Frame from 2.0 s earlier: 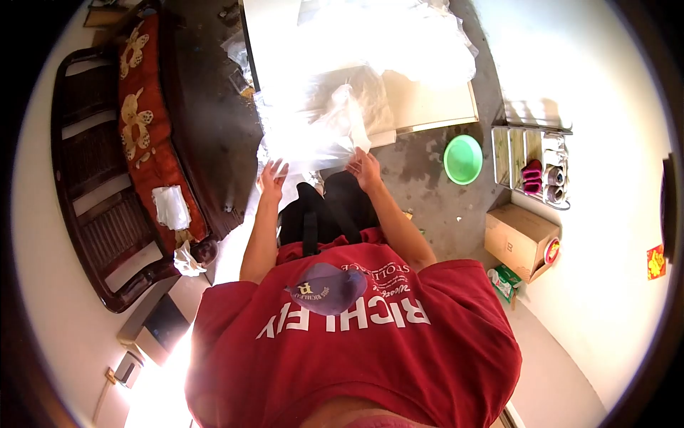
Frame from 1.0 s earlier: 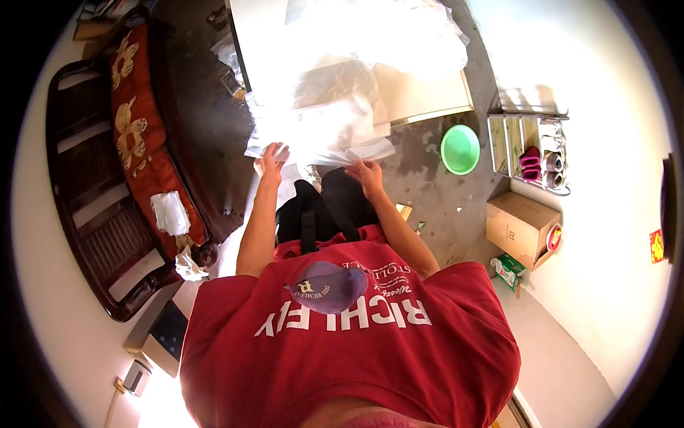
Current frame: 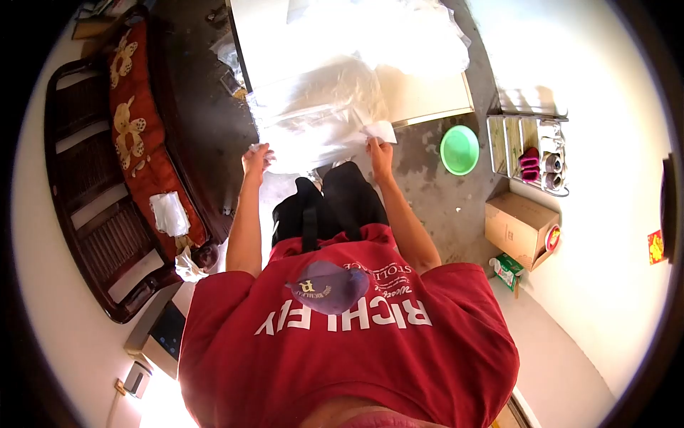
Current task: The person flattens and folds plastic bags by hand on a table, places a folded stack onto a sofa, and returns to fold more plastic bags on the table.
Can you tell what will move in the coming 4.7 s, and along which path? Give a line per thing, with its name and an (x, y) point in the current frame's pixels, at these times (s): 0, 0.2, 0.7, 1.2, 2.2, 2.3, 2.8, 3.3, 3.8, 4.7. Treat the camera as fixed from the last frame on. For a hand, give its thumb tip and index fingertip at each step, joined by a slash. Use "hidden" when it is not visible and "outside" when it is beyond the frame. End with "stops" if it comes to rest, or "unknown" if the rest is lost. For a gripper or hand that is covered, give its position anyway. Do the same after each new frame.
clear plastic bag: (318, 120) (314, 108) (318, 110) (319, 116) (319, 112) (319, 110) (320, 99) (322, 100) (319, 102) (319, 108)
left hand: (268, 144)/(268, 146) (253, 123)/(253, 124) (258, 140)/(259, 144) (265, 144)/(267, 149) (259, 133)/(258, 139) (259, 131)/(259, 138) (313, 121)/(307, 101) (297, 113)/(284, 98) (271, 118)/(256, 105) (283, 163)/(265, 146)
right hand: (370, 138)/(369, 148) (371, 115)/(364, 111) (371, 122)/(369, 129) (368, 140)/(366, 148) (379, 141)/(382, 151) (366, 133)/(372, 134) (325, 117)/(320, 97) (352, 102)/(355, 82) (351, 115)/(355, 96) (357, 143)/(362, 122)

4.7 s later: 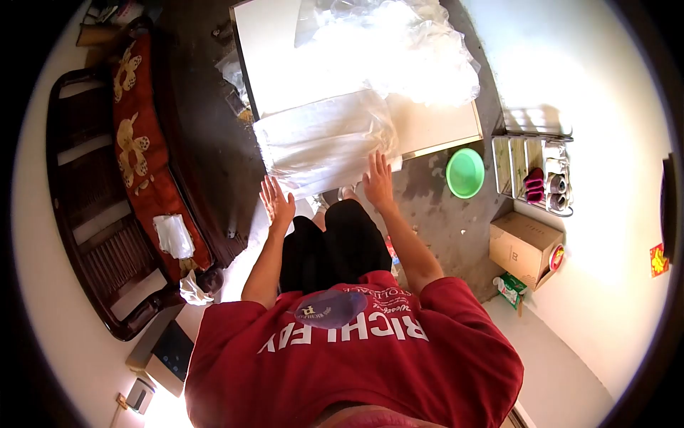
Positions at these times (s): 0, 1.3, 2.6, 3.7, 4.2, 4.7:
clear plastic bag: hidden hidden (426, 67) (400, 98) (339, 115) (303, 163)
left hand: (290, 194)/(272, 176) (406, 105)/(397, 98) (381, 74)/(391, 89) (363, 116)/(367, 108) (314, 154)/(325, 134) (261, 199)/(266, 185)
right hand: (366, 175)/(371, 154) (450, 100)/(458, 93) (472, 87)/(468, 86) (421, 124)/(420, 128) (370, 138)/(356, 161) (352, 143)/(350, 147)

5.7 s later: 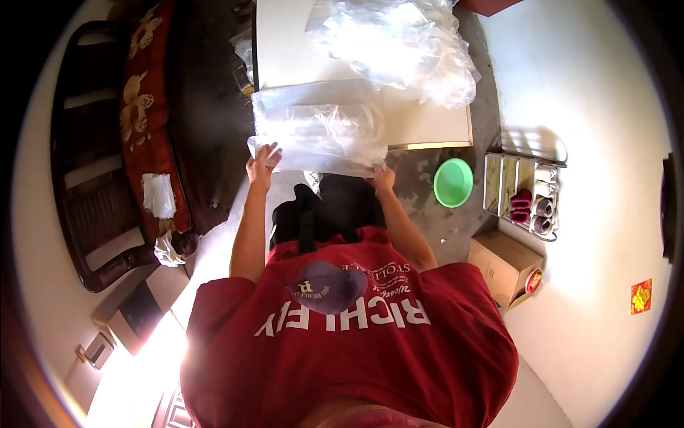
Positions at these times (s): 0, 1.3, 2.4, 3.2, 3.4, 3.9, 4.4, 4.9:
clear plastic bag: (318, 137) (314, 133) (318, 122) (316, 126) (316, 122) (318, 125) (316, 127) hidden
stack of flattened clear plastic bags: (316, 98) (316, 98) (316, 98) (316, 98) (316, 98) (316, 98) (322, 112) (326, 120)
left hand: (266, 149)/(269, 148) (260, 139)/(259, 145) (318, 135)/(317, 117) (286, 108)/(276, 92) (290, 127)/(279, 110) (263, 148)/(245, 144) (261, 165)/(257, 175) (260, 172)/(261, 176)
right hand: (375, 164)/(372, 167) (367, 118)/(373, 122) (328, 132)/(329, 113) (348, 102)/(352, 86) (343, 124)/(349, 105) (371, 141)/(380, 125) (361, 159)/(365, 162) (380, 162)/(377, 166)

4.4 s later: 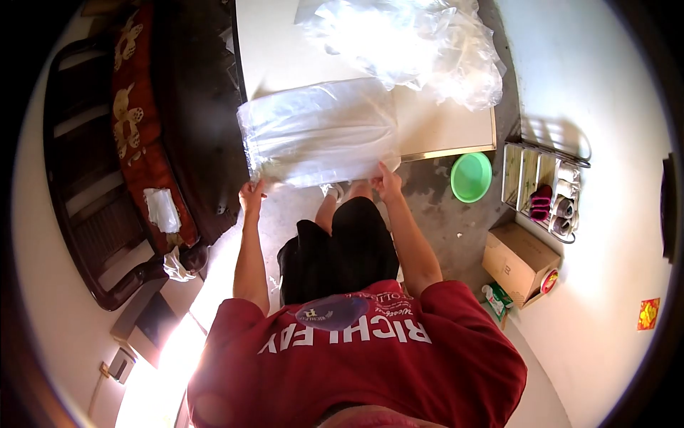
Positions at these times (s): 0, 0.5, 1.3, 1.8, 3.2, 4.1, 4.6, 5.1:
stack of flattened clear plastic bags: (318, 133) (324, 144) (321, 121) (315, 117) (320, 120) (293, 130) (292, 127) (290, 133)
left hand: (261, 179)/(258, 189) (260, 189)/(262, 191) (241, 154)/(249, 155) (241, 129)/(247, 131) (328, 149)/(322, 123) (312, 167)/(306, 164) (273, 153)/(254, 161) (256, 154)/(246, 157)
right hand: (371, 167)/(375, 169) (393, 171)/(389, 174) (401, 118)/(395, 129) (381, 88)/(377, 97) (385, 129)/(399, 130) (262, 151)/(265, 143) (319, 152)/(309, 136) (315, 134)/(326, 132)

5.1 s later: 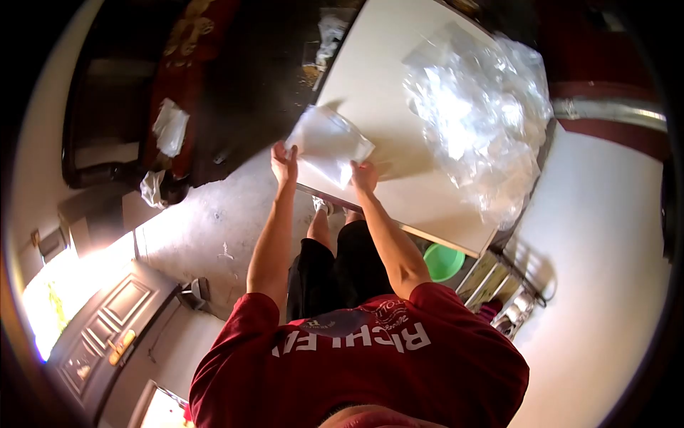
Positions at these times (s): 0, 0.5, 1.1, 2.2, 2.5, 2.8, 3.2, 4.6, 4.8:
stack of flattened clear plastic bags: (329, 144) (291, 158) (205, 178) (170, 127) stops
left hand: (293, 146)/(282, 142) (272, 208)/(298, 205) (180, 202)/(187, 192) (160, 159)/(164, 159) (150, 168)/(154, 165) (138, 188)/(144, 182) (171, 212)/(174, 207) (198, 206)/(204, 204) (216, 210)/(223, 209)
right hand: (351, 161)/(360, 165) (287, 171)/(290, 169) (194, 191)/(204, 187) (172, 111)/(169, 102) (161, 126)/(163, 125) (155, 155)/(158, 154) (168, 163)/(179, 144) (253, 247)/(266, 242) (269, 261)/(278, 257)

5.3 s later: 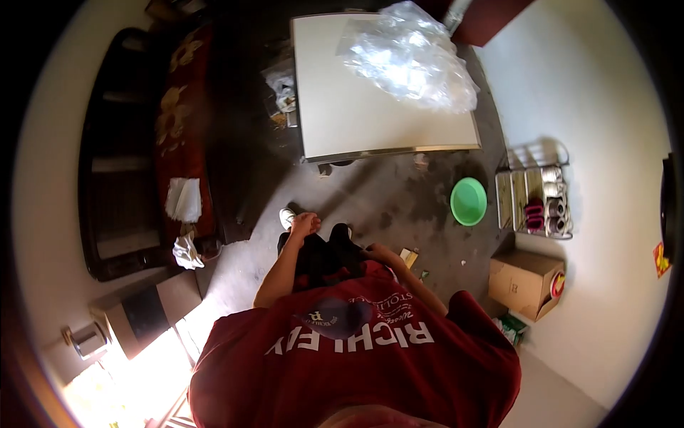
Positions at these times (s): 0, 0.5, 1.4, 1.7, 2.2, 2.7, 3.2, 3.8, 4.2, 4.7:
clear plastic bag: hidden hidden hidden hidden hidden hidden (411, 88) (373, 111) (350, 131) (348, 139)
left hand: (313, 214)/(316, 216) (339, 183)/(341, 188) (384, 127)/(386, 131) (396, 112)/(399, 115) (384, 116)/(387, 118) (388, 101)/(390, 106) (384, 94)/(385, 96) (354, 121)/(351, 122) (324, 152)/(313, 155) (316, 165)/(304, 169)
right hand: (359, 253)/(365, 255) (369, 230)/(376, 236) (423, 124)/(423, 123) (417, 71)/(420, 60) (411, 74)/(416, 66) (413, 75)/(417, 55) (407, 124)/(402, 121) (395, 118)/(393, 123) (385, 141)/(382, 141) (385, 147)/(388, 149)

